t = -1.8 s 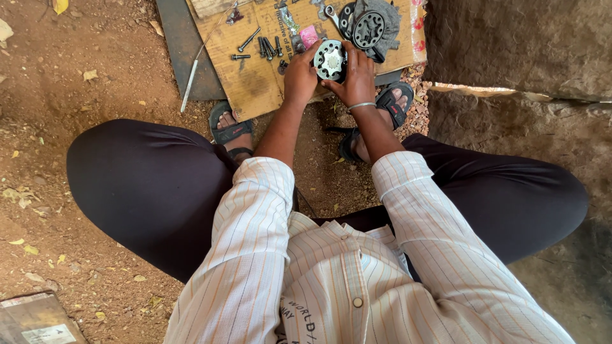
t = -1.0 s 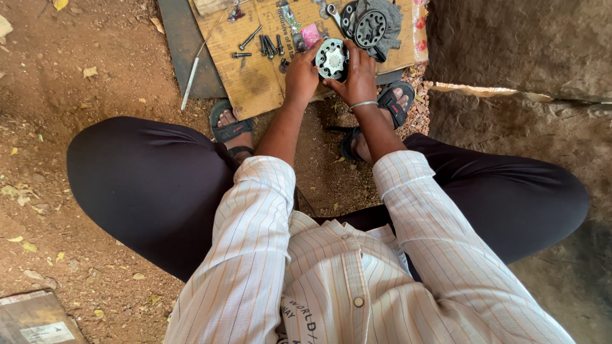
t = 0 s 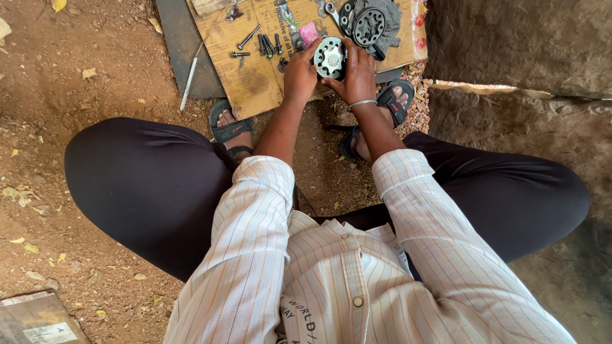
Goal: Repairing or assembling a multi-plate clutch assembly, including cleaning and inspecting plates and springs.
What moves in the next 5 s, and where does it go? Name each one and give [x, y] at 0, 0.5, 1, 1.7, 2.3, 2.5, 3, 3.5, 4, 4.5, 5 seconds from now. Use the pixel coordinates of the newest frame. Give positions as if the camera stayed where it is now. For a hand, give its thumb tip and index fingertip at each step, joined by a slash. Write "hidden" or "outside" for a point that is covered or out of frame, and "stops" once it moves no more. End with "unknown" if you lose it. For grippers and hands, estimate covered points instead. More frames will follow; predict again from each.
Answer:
left hand: [315, 67]/[319, 37] [316, 66]/[318, 37] [317, 71]/[316, 36] [320, 76]/[315, 37] [321, 74]/[314, 38] [321, 74]/[314, 37] [322, 75]/[314, 39] [322, 73]/[313, 37] [328, 83]/[312, 32] [329, 79]/[324, 27] [325, 76]/[325, 28]
right hand: [324, 83]/[346, 37] [325, 83]/[346, 37] [328, 82]/[346, 33] [333, 82]/[345, 35] [334, 82]/[344, 34] [333, 81]/[344, 33] [334, 81]/[343, 34] [335, 78]/[343, 32] [331, 71]/[349, 31] [332, 75]/[345, 31] [332, 70]/[339, 39]

